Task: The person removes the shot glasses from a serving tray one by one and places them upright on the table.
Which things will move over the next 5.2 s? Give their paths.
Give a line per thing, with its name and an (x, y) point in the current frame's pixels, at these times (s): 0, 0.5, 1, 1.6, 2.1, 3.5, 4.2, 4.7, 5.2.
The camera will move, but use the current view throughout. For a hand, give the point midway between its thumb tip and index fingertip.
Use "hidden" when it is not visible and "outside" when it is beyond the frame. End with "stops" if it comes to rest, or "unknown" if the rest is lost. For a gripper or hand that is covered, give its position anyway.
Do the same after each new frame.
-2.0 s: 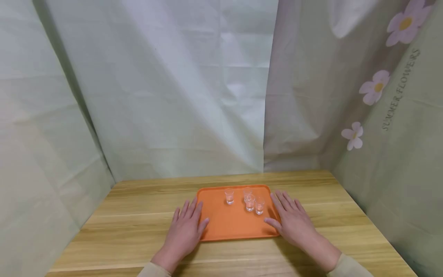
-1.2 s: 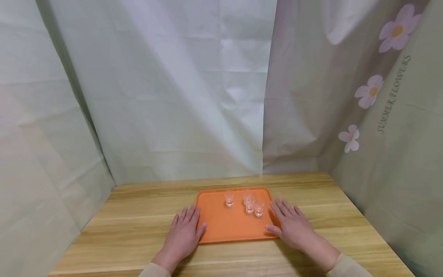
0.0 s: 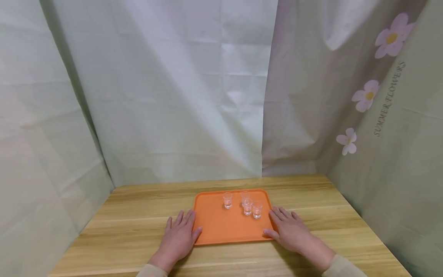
orange serving tray: (233, 217) (228, 217) (223, 217) stops
clear shot glass: (257, 212) (257, 212) (257, 212) (257, 212) (257, 212) (257, 212) (242, 212) (243, 211) (248, 208)
left hand: (190, 221) (184, 221) (180, 220) (178, 218) (176, 217) (170, 219) stops
right hand: (259, 223) (254, 223) (249, 223) (245, 222) (245, 222) (236, 205) (233, 208) (234, 210) (238, 207)

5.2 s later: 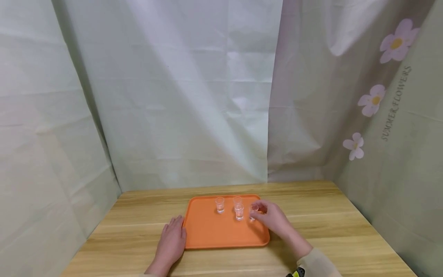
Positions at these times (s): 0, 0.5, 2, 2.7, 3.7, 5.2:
clear shot glass: (253, 214) (266, 206) (282, 206) stops
right hand: (243, 212) (257, 204) (272, 202) (273, 192) (238, 206) (232, 213)

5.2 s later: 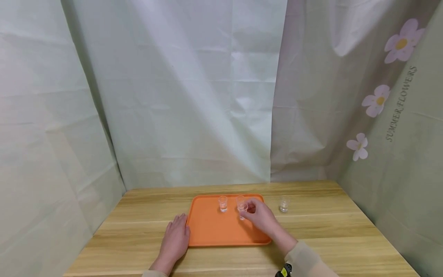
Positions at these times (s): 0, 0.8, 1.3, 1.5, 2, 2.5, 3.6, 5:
clear shot glass: (243, 212) (263, 213) (280, 215) (287, 215) (296, 212) (297, 207) stops
right hand: (235, 212) (254, 212) (271, 215) (278, 215) (288, 209) (290, 204) (287, 197) (236, 200)

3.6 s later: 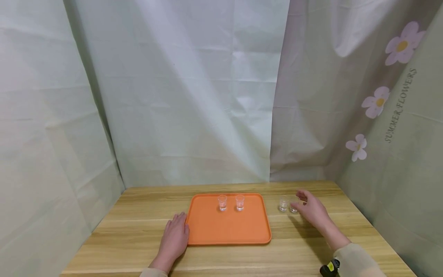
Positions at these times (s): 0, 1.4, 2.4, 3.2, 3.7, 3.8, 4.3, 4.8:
clear shot glass: (240, 203) (240, 203) (240, 203) (261, 207) (281, 214) (284, 215) (287, 217) (288, 216)
right hand: (287, 197) (236, 199) (230, 203) (251, 207) (271, 212) (273, 212) (277, 216) (278, 216)

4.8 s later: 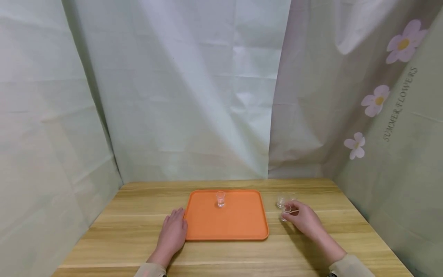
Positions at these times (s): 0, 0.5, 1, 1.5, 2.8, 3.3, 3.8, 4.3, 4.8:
clear shot glass: (221, 200) (221, 200) (221, 200) (221, 200) (221, 200) (222, 200) (229, 199) (245, 199) (265, 196)
right hand: (276, 213) (278, 205) (257, 197) (228, 197) (212, 199) (212, 200) (218, 198) (234, 197) (255, 195)

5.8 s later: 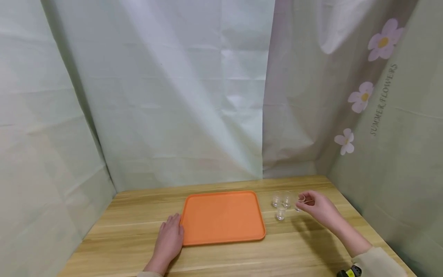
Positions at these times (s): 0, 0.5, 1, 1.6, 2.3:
clear shot glass: (300, 204) (297, 212) (295, 212) stops
right hand: (290, 201) (288, 210) (286, 210) (285, 211) (287, 206)

